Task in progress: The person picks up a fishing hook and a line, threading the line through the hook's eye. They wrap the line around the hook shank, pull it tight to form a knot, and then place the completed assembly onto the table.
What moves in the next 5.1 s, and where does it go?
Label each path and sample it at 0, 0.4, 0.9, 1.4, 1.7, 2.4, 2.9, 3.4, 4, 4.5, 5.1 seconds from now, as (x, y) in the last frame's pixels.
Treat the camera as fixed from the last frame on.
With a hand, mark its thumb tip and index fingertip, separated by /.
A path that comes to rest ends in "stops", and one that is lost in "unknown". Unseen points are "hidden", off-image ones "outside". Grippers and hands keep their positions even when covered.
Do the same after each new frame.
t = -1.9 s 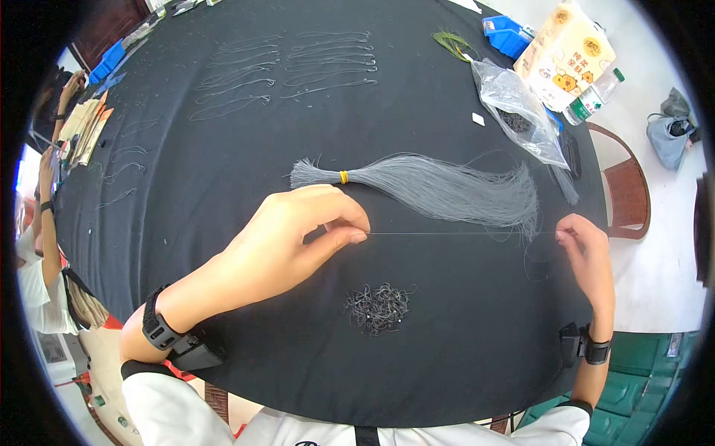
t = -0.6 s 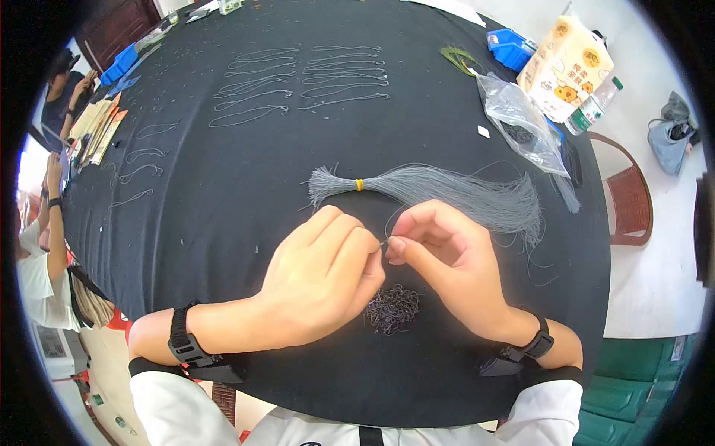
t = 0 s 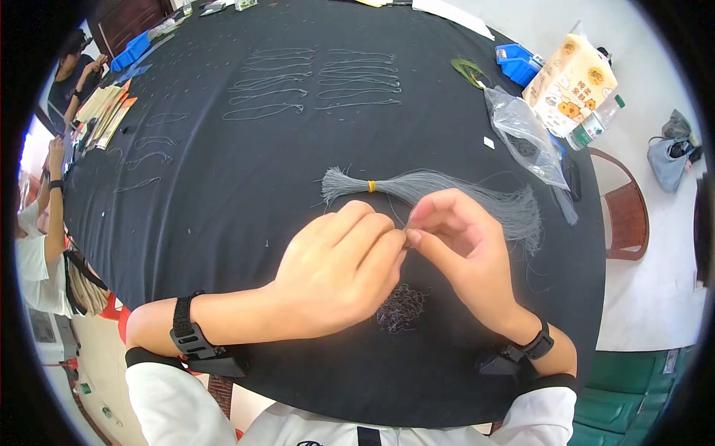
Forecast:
thin fishing line with tied hook: (400, 223) (365, 289) (206, 250) (126, 222) (133, 210) (132, 213) stops
left hand: (380, 254)/(399, 235) (379, 269)/(385, 254) (175, 243)/(179, 245) (104, 219)/(108, 220) (109, 203)/(113, 204) (187, 204)/(184, 200) (363, 198)/(366, 169) (376, 197)/(382, 180) (375, 194)/(378, 176) stops
right hand: (412, 236)/(415, 218) (424, 264)/(423, 224) (249, 239)/(244, 223) (148, 216)/(148, 208) (152, 193)/(151, 189) (420, 175)/(416, 164) (409, 176)/(412, 168) (416, 181)/(417, 176) (416, 176)/(415, 173) (419, 168)/(419, 164) (433, 159)/(431, 159)

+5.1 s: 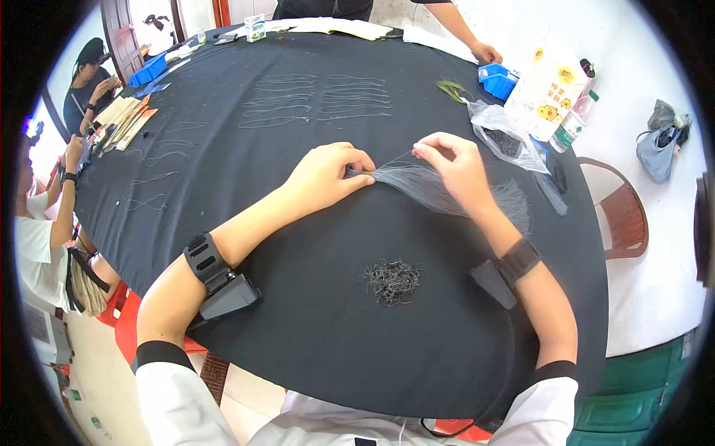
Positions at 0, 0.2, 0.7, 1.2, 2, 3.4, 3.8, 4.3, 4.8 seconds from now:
thin gray fishing line: (399, 158) (450, 151) (446, 200) (459, 226) (469, 256) (429, 249) (433, 255) (453, 268) (472, 261)
small dark fishing hook: hidden hidden hidden hidden hidden hidden hidden (405, 300) (414, 288)
left hand: (369, 182)/(371, 169) (369, 183)/(370, 168) (409, 208)/(414, 205) (426, 249)/(438, 219) (417, 252)/(419, 254) (379, 247)/(379, 235) (394, 286)/(398, 261) (378, 281)/(392, 272) (401, 301)/(409, 271)
right hand: (417, 149)/(416, 151) (469, 145)/(463, 149) (468, 195)/(462, 199) (470, 223)/(468, 227) (459, 286)/(469, 206) (431, 225)/(428, 238) (433, 224)/(429, 239) (417, 314)/(418, 298) (420, 293)/(424, 283)

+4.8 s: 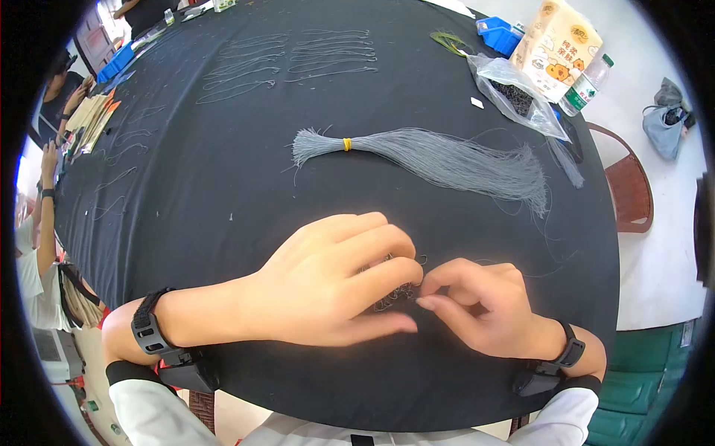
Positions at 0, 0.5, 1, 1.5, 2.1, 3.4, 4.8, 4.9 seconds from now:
thin gray fishing line: (492, 261) (523, 256) (534, 274) (544, 275) (540, 275) (542, 276) (444, 127) (438, 121)
small dark fishing hook: (416, 298) (431, 278) (423, 283) (420, 279) (423, 284) (424, 283) (303, 80) (300, 72)
left hand: (399, 315)/(409, 280) (399, 285)/(409, 272) (398, 287)/(410, 272) (394, 291)/(411, 279) (401, 290)/(416, 275) (401, 286)/(417, 277) (292, 77)/(298, 86) (286, 65)/(295, 76)
right hand: (423, 301)/(428, 290) (440, 283)/(449, 278) (433, 289)/(442, 287) (431, 290)/(438, 280) (433, 291)/(432, 285) (432, 287)/(427, 285) (566, 206)/(559, 208) (564, 206)/(558, 209)

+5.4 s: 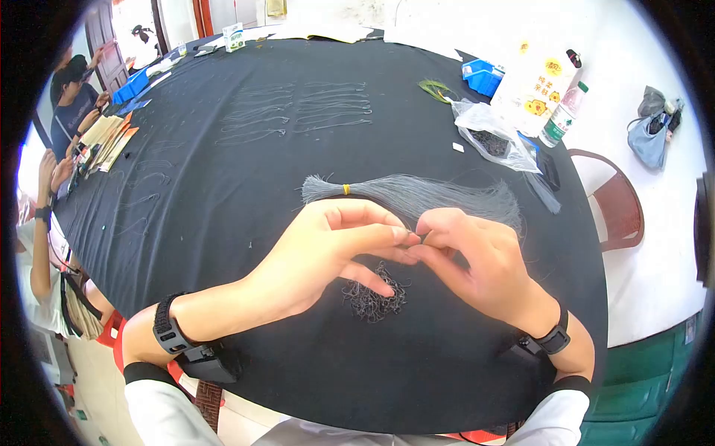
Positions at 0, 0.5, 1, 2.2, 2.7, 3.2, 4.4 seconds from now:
thin gray fishing line: (425, 236) (403, 227) (397, 224) (412, 228) (408, 236) (418, 227) (422, 255)
small dark fishing hook: (410, 233) (407, 241) (405, 248) (407, 242) (406, 240) (399, 226) (418, 267)
left hand: (399, 226)/(407, 236) (396, 245)/(401, 249) (396, 252)/(400, 250) (397, 241)/(401, 243) (398, 239)/(401, 242) (380, 235)/(386, 227) (393, 270)/(406, 259)
right hand: (414, 252)/(421, 232) (421, 264)/(408, 229) (421, 266)/(417, 242) (424, 244)/(431, 236) (421, 246)/(411, 230) (415, 258)/(408, 259) (433, 245)/(434, 237)

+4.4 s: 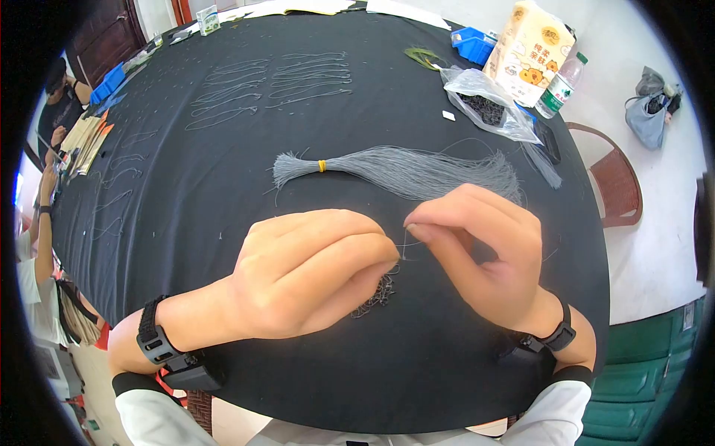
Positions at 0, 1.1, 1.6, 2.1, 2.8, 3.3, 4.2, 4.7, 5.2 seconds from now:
thin gray fishing line: (404, 243) (404, 245) (401, 251) (407, 245) (403, 252) (413, 249) (407, 259) (399, 256) (400, 256)
small dark fishing hook: (400, 259) (403, 267) (396, 245) (406, 268) (395, 246) (411, 272) (399, 256) (401, 264) (404, 272)
left hand: (370, 261)/(384, 250) (376, 266)/(388, 258) (364, 249)/(381, 236) (377, 267)/(391, 258) (359, 245)/(379, 239) (383, 274)/(399, 265) (365, 254)/(382, 248) (367, 257)/(385, 251) (371, 266)/(390, 262)
right hand: (419, 230)/(419, 220) (415, 234)/(416, 224) (396, 285)/(388, 277) (423, 228)/(420, 222) (395, 290)/(391, 288) (428, 232)/(427, 225) (420, 280)/(416, 268) (395, 281)/(388, 271) (412, 248)/(408, 235)

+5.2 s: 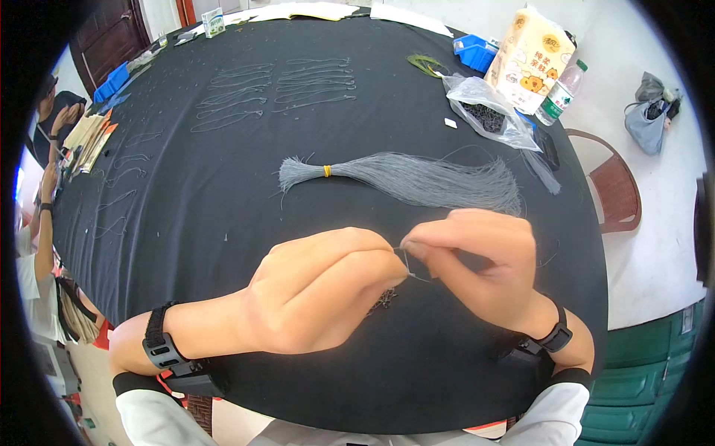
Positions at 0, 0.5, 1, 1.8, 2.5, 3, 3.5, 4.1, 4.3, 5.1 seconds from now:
thin gray fishing line: (406, 259) (418, 252) (430, 290) (408, 260) (418, 247) (404, 252) (403, 250) (442, 182) (471, 178) (471, 186)
small dark fishing hook: (409, 273) (406, 264) (406, 262) (406, 258) (409, 245) hidden hidden (378, 215) (372, 204) (365, 202)
left hand: (377, 268)/(396, 264) (372, 262)/(391, 256) (380, 270)/(393, 267) (375, 253)/(394, 247) (383, 258)/(389, 240) (392, 273)/(397, 245) (384, 260)/(385, 245) (363, 211)/(360, 210) (356, 206)/(353, 210) (346, 205)/(349, 197)
right hand: (416, 251)/(413, 238) (415, 293)/(415, 285) (400, 262)/(385, 257) (416, 262)/(410, 248) (439, 252)/(421, 236) (412, 259)/(406, 252) (419, 246)/(411, 242) (557, 152)/(530, 140) (598, 152)/(586, 138) (597, 163)/(590, 158)

